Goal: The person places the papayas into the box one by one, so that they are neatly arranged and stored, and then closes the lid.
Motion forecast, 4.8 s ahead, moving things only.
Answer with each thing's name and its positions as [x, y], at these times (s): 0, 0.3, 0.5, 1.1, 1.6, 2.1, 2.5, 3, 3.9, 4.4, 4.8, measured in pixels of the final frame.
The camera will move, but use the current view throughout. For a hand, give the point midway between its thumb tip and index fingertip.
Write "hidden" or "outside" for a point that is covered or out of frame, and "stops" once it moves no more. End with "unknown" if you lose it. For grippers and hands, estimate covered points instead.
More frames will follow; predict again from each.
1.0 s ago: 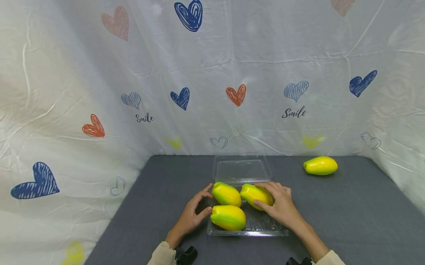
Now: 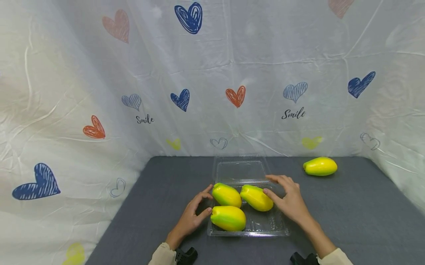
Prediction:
right hand: [264, 185] [267, 184] [269, 184] [275, 183] [283, 183] [288, 181] [292, 182] [300, 180] [304, 177] [309, 174] [311, 170]

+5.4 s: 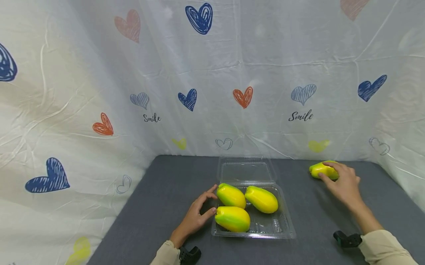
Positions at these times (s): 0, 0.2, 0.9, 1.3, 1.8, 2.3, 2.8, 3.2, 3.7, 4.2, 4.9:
yellow-green papaya: [327, 170] [327, 170] [327, 170] [328, 171] [328, 173] [328, 175] [327, 175] [327, 176] [325, 176] [319, 176] [314, 178]
right hand: [321, 169] [323, 169] [330, 165] [330, 167] [331, 170] [329, 171] [327, 172] [326, 172] [324, 172] [319, 173] [316, 176]

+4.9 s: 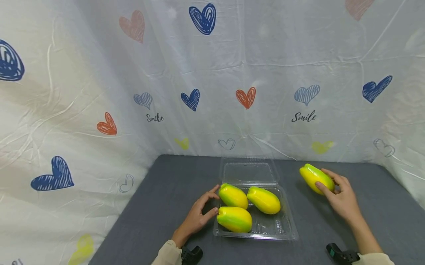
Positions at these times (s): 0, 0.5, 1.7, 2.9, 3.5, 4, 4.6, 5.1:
yellow-green papaya: [317, 180] [317, 179] [310, 181] [299, 182] [287, 190] [280, 196] [274, 204] [266, 211]
right hand: [319, 177] [318, 177] [312, 177] [301, 178] [289, 183] [282, 190] [273, 199] [265, 206]

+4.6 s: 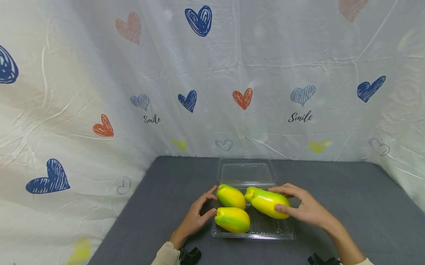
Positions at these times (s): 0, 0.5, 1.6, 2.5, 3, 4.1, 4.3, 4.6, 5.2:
yellow-green papaya: [272, 205] [264, 211] [264, 219] stops
right hand: [271, 199] [263, 207] [264, 217] [273, 194] [277, 185] [274, 175] [272, 174] stops

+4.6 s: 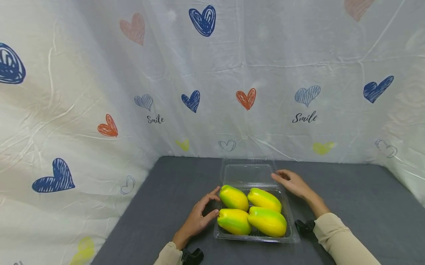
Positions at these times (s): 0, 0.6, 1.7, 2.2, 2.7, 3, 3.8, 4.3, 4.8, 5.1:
right hand: [273, 174] [274, 173] [276, 169] [276, 170] [278, 171] [278, 172] [281, 179] [283, 182] [285, 190] [286, 194]

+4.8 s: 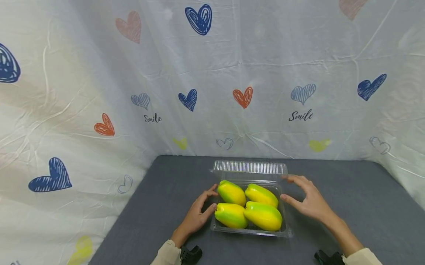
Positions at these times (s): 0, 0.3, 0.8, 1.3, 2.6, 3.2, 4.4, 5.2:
left hand: [216, 201] [216, 200] [215, 200] [212, 198] [213, 200] [214, 200] [216, 211] [215, 216]
right hand: [281, 187] [282, 191] [282, 197] [281, 198] [284, 204] [284, 204] [284, 207] [285, 220]

